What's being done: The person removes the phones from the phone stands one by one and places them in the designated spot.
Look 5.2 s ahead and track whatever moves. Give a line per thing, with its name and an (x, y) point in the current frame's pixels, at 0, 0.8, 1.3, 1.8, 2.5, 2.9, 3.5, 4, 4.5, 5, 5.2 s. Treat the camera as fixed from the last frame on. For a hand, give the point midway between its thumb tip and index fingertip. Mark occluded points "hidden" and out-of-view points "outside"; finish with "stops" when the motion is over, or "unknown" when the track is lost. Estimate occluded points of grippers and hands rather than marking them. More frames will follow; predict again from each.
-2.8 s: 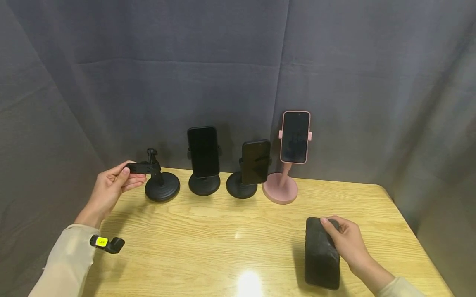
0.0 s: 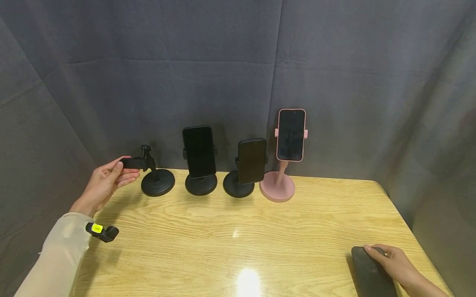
left hand: (136, 159) (136, 159) (137, 158) (137, 158) (137, 159) (137, 158) (136, 160) (130, 165) (134, 173) (140, 178) (143, 179)
right hand: (357, 241) (359, 244) (357, 245) (358, 248) (359, 248) (359, 250) (360, 250) (361, 248) (358, 237) (347, 234) (343, 233)

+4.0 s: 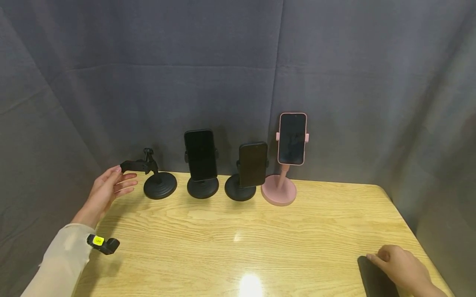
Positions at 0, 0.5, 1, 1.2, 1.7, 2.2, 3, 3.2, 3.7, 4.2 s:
left hand: (132, 167) (136, 176) (143, 180) (145, 181) (151, 184) (160, 186) (174, 188) (177, 187) (183, 184) (184, 181)
right hand: (363, 252) (361, 242) (349, 238) (345, 238) (332, 237) (316, 239) (291, 234) (286, 233) (269, 225) (253, 217)

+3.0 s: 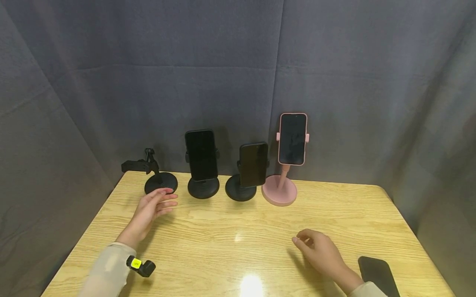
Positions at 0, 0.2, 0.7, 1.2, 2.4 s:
left hand: (175, 188) (178, 187) (183, 184) (184, 181) (185, 165)
right hand: (291, 234) (286, 233) (269, 225) (253, 217) (220, 177)

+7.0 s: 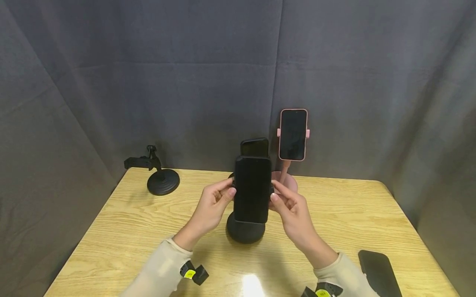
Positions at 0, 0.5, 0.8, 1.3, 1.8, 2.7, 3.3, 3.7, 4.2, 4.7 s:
black smartphone: (252, 190) (259, 197) stops
left hand: (240, 181) (245, 188) stops
right hand: (270, 186) (274, 193) (274, 195) (276, 190) (268, 172) (260, 172) (260, 172) (259, 173) (255, 175) (254, 174)

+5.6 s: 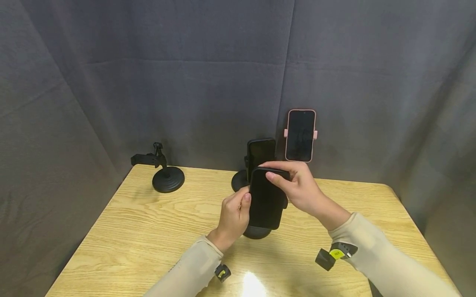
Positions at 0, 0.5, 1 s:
black smartphone: (268, 198) (268, 194) (269, 188)
right hand: (261, 172) (262, 168) (265, 160)

